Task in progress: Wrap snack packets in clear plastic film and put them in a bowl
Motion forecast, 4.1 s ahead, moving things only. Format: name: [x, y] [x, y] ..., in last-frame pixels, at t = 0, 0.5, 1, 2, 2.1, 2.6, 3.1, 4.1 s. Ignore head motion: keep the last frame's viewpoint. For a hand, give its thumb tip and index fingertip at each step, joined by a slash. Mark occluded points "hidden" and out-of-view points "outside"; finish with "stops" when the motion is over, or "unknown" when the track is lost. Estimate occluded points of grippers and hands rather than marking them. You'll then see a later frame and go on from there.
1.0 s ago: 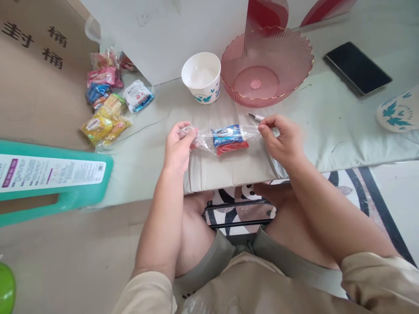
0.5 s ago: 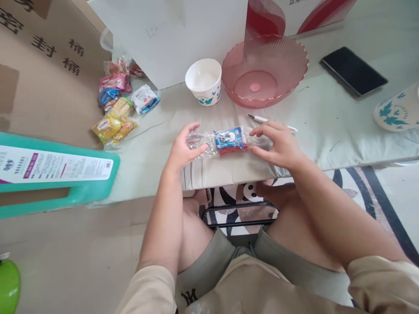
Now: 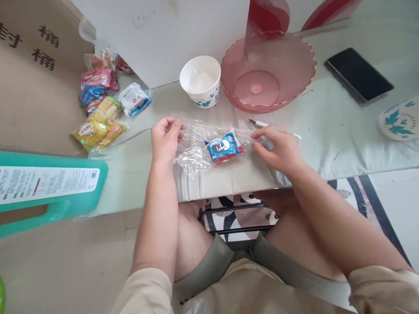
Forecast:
blue and red-white snack packets: [224, 148] [224, 148] [224, 148] [220, 152] [221, 152] [229, 146] [248, 123] [260, 92]
clear plastic film sheet: [206, 147] [226, 144] [219, 147] [223, 171] [223, 171] [223, 171] [223, 171] [226, 159]
left hand: [181, 121]/[179, 126] [204, 148]/[195, 140] [203, 173]/[205, 179] [201, 133]/[207, 130] [201, 134]/[209, 132] [220, 153]/[221, 135] unknown
right hand: [256, 142]/[253, 140] [271, 123]/[273, 119] [254, 147]/[249, 136] [222, 165]/[214, 138] [223, 166]/[215, 140] [226, 157]/[224, 136] [244, 138]/[244, 109] [256, 191]/[252, 184]

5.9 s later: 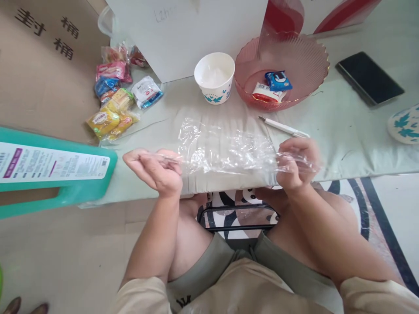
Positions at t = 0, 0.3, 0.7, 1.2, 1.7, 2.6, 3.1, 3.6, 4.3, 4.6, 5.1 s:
clear plastic film sheet: [228, 150] [223, 153] [236, 150] [231, 147] [233, 146] [232, 150] [225, 171] [231, 133] [237, 160] [238, 165] [233, 168]
left hand: [141, 153]/[150, 158] [169, 136]/[171, 145] [205, 150]/[203, 148] [198, 144]/[198, 146] [200, 136]/[199, 148] [198, 142]/[195, 135] [209, 156]/[206, 137] [190, 125]/[214, 137] [220, 141]/[220, 134] [215, 139]/[214, 140] [225, 146]/[219, 143]
right hand: [279, 155]/[272, 152] [260, 160]/[257, 163] [279, 131]/[273, 149] [267, 142]/[266, 149] [272, 134]/[267, 142] [277, 135]/[284, 118] [230, 167]/[223, 137] [238, 142]/[245, 141] [250, 139]/[252, 142] [257, 146]/[253, 150] [241, 149]/[244, 147]

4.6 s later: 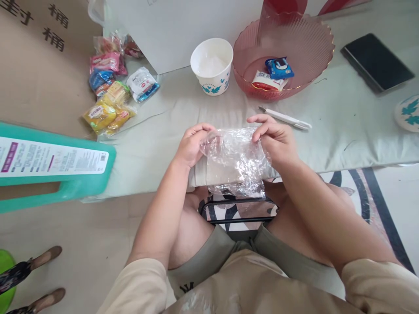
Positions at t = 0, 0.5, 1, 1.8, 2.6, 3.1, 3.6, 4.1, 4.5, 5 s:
clear plastic film sheet: [237, 158] [232, 160] [241, 158] [238, 144] [234, 142] [233, 144] [244, 129] [242, 141] [224, 124] [219, 28]
left hand: [213, 131]/[212, 132] [223, 138]/[217, 135] [215, 130]/[215, 127] [229, 145]/[228, 136] [224, 141]/[226, 133] [206, 127]/[207, 137] [194, 124]/[188, 124] [239, 135]/[238, 145] [224, 128]/[214, 127] [208, 64]/[211, 44]
right hand: [256, 137]/[252, 141] [239, 140]/[243, 139] [248, 138]/[253, 144] [243, 137]/[253, 112] [238, 142]/[240, 143] [255, 129]/[247, 143] [253, 130]/[261, 132] [242, 136]/[248, 136] [247, 130]/[249, 123] [243, 132]/[242, 135]

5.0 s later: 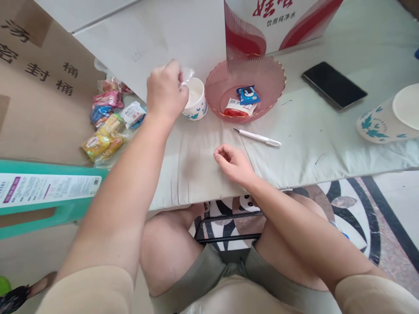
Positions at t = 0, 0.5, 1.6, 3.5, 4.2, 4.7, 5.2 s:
clear plastic film sheet: [186, 76] [186, 97] stops
light-blue and white-brown snack packets: [134, 115] hidden [161, 134] [180, 133] [205, 155] [213, 156] [217, 154]
clear plastic film sheet: [134, 115] hidden [159, 134] [179, 133] [204, 158] [211, 158] [221, 159]
right hand: [214, 156]/[216, 158] [216, 153]/[218, 157] [185, 159]/[190, 156] [229, 151]/[229, 151] [215, 162]/[215, 157] [225, 158]/[215, 155] [243, 162]/[236, 165]

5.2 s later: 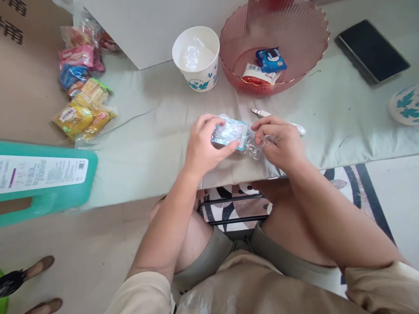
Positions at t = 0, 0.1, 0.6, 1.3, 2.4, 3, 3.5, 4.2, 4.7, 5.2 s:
light-blue and white-brown snack packets: [230, 133] [232, 132] [224, 133] [220, 137] [220, 144] [221, 145] [221, 145] [221, 148] [219, 156] [281, 61]
clear plastic film sheet: [241, 138] [243, 138] [230, 133] [222, 138] [222, 140] [223, 136] [221, 147] [225, 152] stops
left hand: [228, 140]/[223, 126] [233, 142]/[228, 128] [193, 117]/[191, 122] [192, 120]/[185, 131] [173, 128]/[174, 127] [176, 135]/[172, 125] [178, 144]/[172, 138] [198, 122]/[209, 121] [193, 127]/[204, 118] [196, 124]/[208, 121]
right hand: [265, 142]/[256, 146] [263, 142]/[255, 146] [267, 139]/[260, 143] [250, 132]/[245, 128] [253, 132]/[249, 125] [227, 173]/[226, 176] [225, 199]/[212, 195] [217, 162]/[216, 131] [218, 166]/[211, 149] [277, 74]/[287, 51]

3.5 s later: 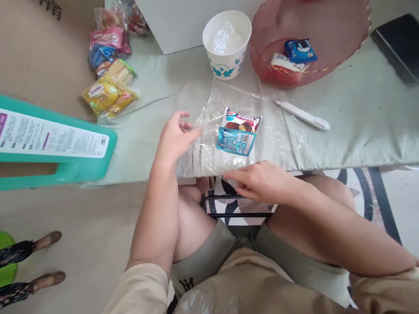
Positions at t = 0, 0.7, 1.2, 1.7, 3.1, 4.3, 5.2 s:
light-blue and white-brown snack packets: [238, 133] [238, 136] [236, 144] [316, 45] [284, 26] stops
clear plastic film sheet: [237, 136] [241, 140] [241, 140] [241, 140] [241, 140] [243, 143] [246, 132]
left hand: [197, 127]/[191, 120] [222, 103]/[232, 104] [213, 111]/[225, 104] [217, 107]/[228, 107] [218, 129]/[216, 110] [220, 131]/[219, 111] [213, 173]/[226, 155]
right hand: [239, 186]/[225, 181] [234, 149]/[236, 117] [235, 151]/[230, 133] [313, 55]/[327, 31] [282, 144]/[278, 138] [293, 159]/[291, 144] [302, 146]/[303, 151]

